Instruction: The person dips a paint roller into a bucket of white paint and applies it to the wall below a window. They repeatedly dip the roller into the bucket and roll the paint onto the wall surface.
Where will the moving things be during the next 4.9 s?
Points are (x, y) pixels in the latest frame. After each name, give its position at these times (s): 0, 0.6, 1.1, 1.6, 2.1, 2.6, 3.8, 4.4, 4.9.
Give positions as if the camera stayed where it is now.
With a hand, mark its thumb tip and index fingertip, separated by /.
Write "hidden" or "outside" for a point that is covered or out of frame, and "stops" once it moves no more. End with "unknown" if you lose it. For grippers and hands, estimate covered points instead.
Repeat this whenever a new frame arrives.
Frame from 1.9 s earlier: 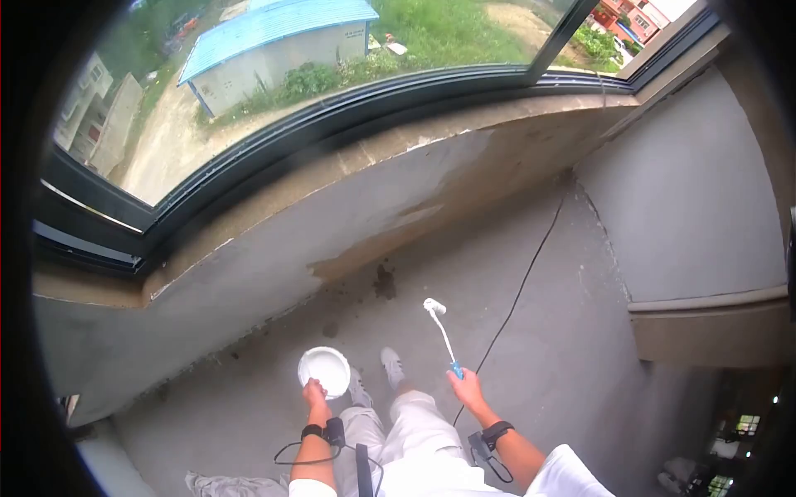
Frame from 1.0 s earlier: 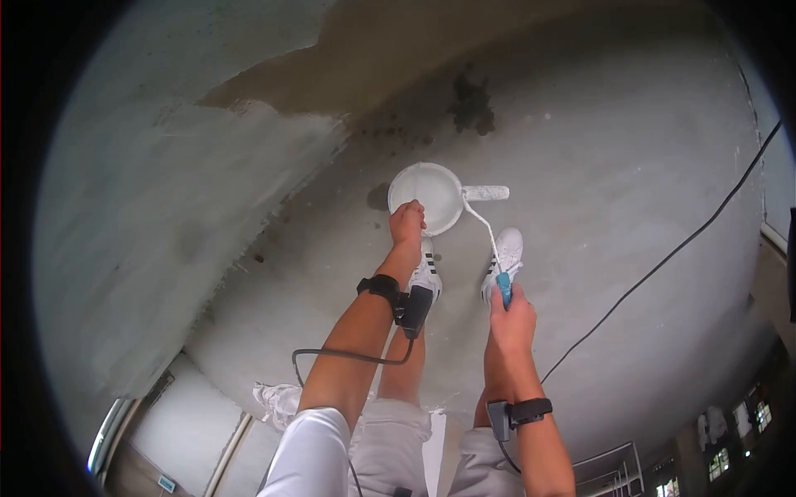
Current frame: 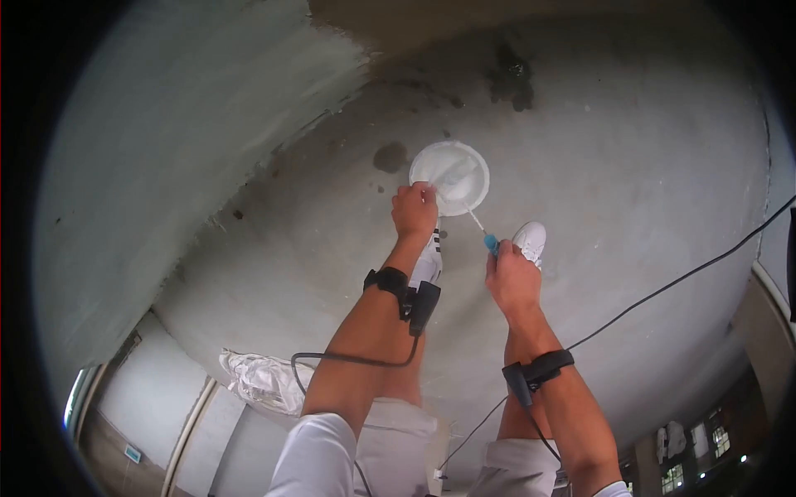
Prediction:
white paint bucket: (449, 178) (446, 174) (441, 185) (451, 190) (447, 189) (392, 144) (352, 163) stops
paint roller with blue handle: (473, 215) (466, 220) (446, 218) (475, 220) (477, 226) (426, 176) (377, 184) (372, 193) (392, 177)
left hand: (433, 189)/(430, 188) (433, 175)/(433, 180) (406, 180)/(406, 180) (423, 194)/(419, 195) (432, 175)/(433, 185) (379, 140)/(384, 149) (324, 160)/(328, 171) (318, 182)/(319, 189) (315, 183)/(315, 193)
right hand: (493, 258)/(503, 256) (498, 266)/(507, 256) (484, 240)/(482, 227) (498, 232)/(496, 221) (506, 234)/(497, 213) (474, 197)/(466, 176) (406, 196)/(398, 182) (423, 218)/(413, 200) (441, 209)/(440, 191)

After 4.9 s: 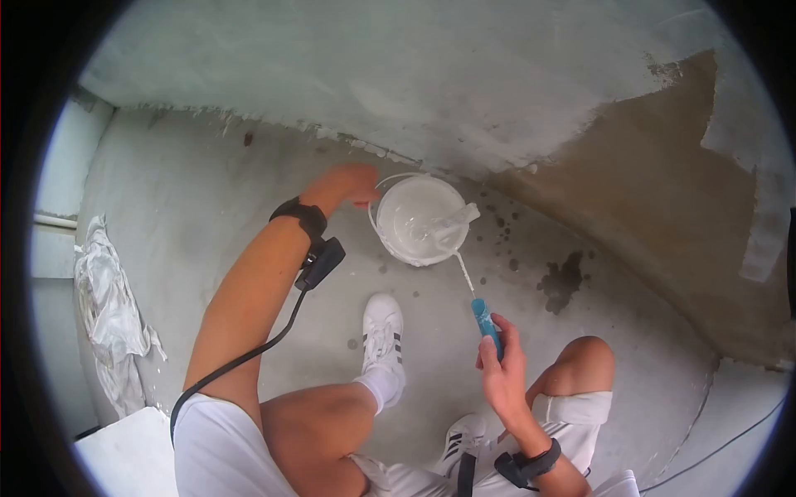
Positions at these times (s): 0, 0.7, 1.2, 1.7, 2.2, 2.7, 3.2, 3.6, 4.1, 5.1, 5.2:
white paint bucket: (422, 220) (424, 220) (417, 213) (420, 210) (369, 206) (357, 200) (352, 200) (349, 198) (349, 199) stops
paint roller with blue handle: (465, 271) (514, 221) (509, 216) (503, 215) (497, 229) (498, 199) (511, 207) (494, 204) (466, 200) (452, 204) (463, 212)
left hand: (368, 197)/(356, 205) (382, 191)/(366, 191) (372, 189)/(353, 190) (387, 186)/(364, 194) (361, 181)/(341, 188) (337, 178)/(319, 186) (332, 175)/(318, 181) (329, 171)/(316, 176) (329, 169)/(312, 176) (327, 175)/(317, 172) (326, 174)/(319, 168)
right hand: (487, 341)/(492, 323) (519, 259)/(511, 265) (512, 242)/(506, 253) (507, 250)/(506, 256) (501, 260)/(502, 270) (498, 216)/(488, 223) (509, 230)/(501, 235) (489, 235)/(482, 245) (464, 228)/(464, 233) (464, 226)/(459, 247) (470, 232)/(463, 254)

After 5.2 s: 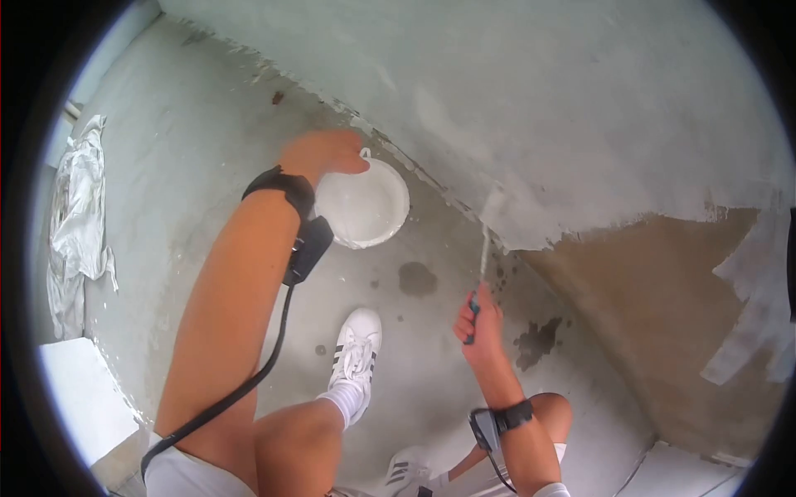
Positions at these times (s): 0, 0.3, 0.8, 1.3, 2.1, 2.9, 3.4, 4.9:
paint roller with blue handle: (484, 257) (485, 251) (488, 257) (488, 263) (471, 226) (560, 294) (551, 286) (503, 240)
left hand: (358, 167)/(349, 157) (359, 169)/(352, 157) (363, 169)/(356, 155) (368, 168)/(352, 161) (369, 166)/(347, 166) (376, 169)/(352, 165) stops
right hand: (485, 279)/(470, 299) (485, 280)/(474, 299) (491, 284)/(478, 303) (490, 288)/(477, 308) (469, 260)/(459, 285) (563, 331)/(544, 351) (546, 320)/(526, 339) (511, 260)/(491, 292)

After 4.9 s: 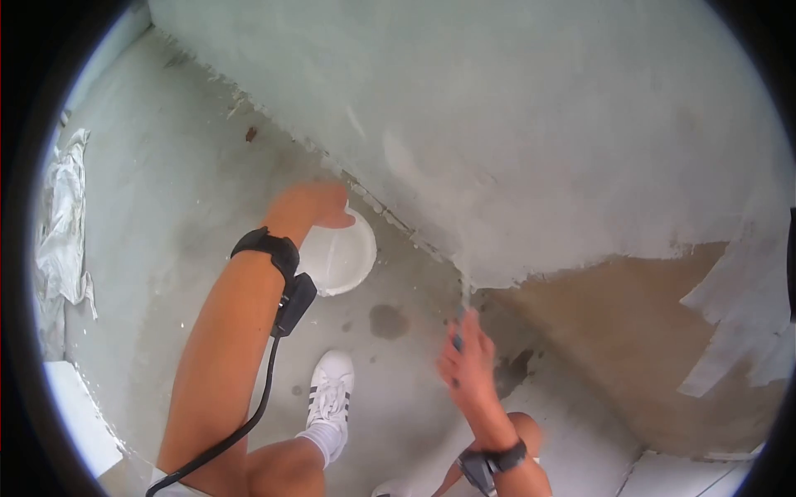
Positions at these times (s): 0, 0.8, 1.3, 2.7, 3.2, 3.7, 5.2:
white paint bucket: (335, 251) (345, 256) (343, 255) (359, 274) (356, 269) (425, 327) (471, 363)
paint roller with blue handle: (465, 292) (537, 342) (580, 374) (579, 345) (543, 355) (529, 365) (553, 378)
left hand: (347, 221)/(332, 213) (345, 220)/(324, 219) (344, 219)/(320, 214) (373, 222)/(346, 222) (359, 211)/(339, 238) (422, 260)/(405, 288) outside/(557, 473)
right hand: (473, 311)/(455, 341) (527, 391)/(514, 399) (561, 427)/(544, 428) (547, 388)/(523, 394) (525, 380)/(504, 392) (513, 383)/(496, 394) (523, 414)/(528, 413)

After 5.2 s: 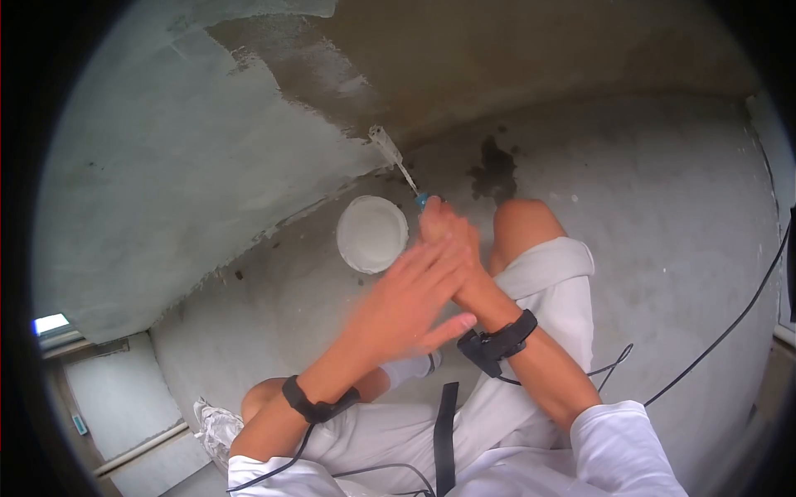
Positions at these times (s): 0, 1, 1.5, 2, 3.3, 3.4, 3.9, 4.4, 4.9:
white paint bucket: (372, 234) (372, 234) (372, 234) (357, 242) (354, 245) (353, 245) (355, 246) (361, 240) (362, 240)
paint roller with blue handle: (407, 175) (397, 188) (391, 188) (397, 196) (373, 261) (371, 262) (371, 268) (376, 273) (368, 266)
left hand: (467, 316)/(471, 261) (430, 319)/(455, 282) (353, 240)/(344, 207) (355, 234)/(350, 234) (332, 248)/(331, 241) (330, 248)/(329, 242) (329, 245)/(329, 236) (325, 240)/(326, 235) (323, 242)/(320, 242)
right hand: (424, 227)/(436, 218) (422, 241)/(431, 228) (415, 226)/(426, 225) (416, 225)/(426, 229) (384, 277)/(385, 265) (383, 278)/(381, 264) (398, 300)/(406, 282) (404, 305)/(406, 305) (400, 315)/(402, 319)

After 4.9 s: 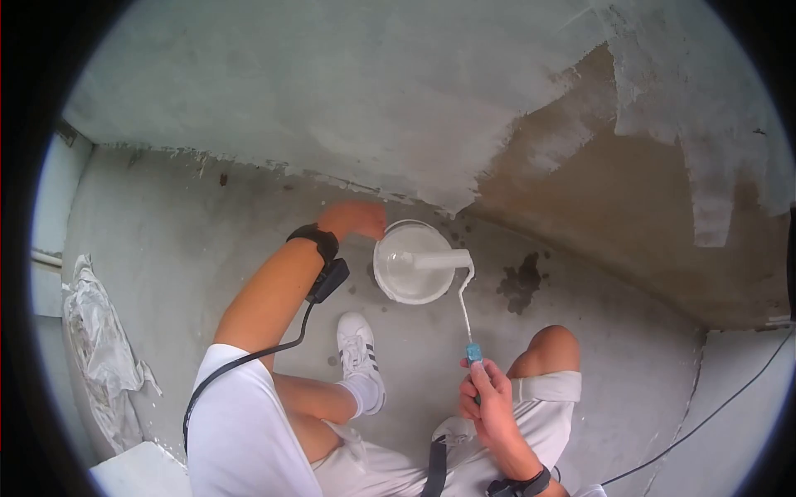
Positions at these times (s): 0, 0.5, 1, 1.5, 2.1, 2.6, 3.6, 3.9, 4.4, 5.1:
paint roller with blue handle: (464, 307) (586, 196) (501, 233) (485, 233) (613, 190) (747, 159) (518, 215) (548, 182) (533, 207) (638, 80)
right hand: (475, 365)/(463, 368) (601, 272)/(573, 273) (502, 267)/(492, 274) (490, 251)/(482, 258) (640, 255)/(611, 264) (766, 268)/(731, 264) (508, 263)/(494, 277) (538, 238)/(522, 259) (527, 256)/(518, 270) (689, 171)/(693, 197)

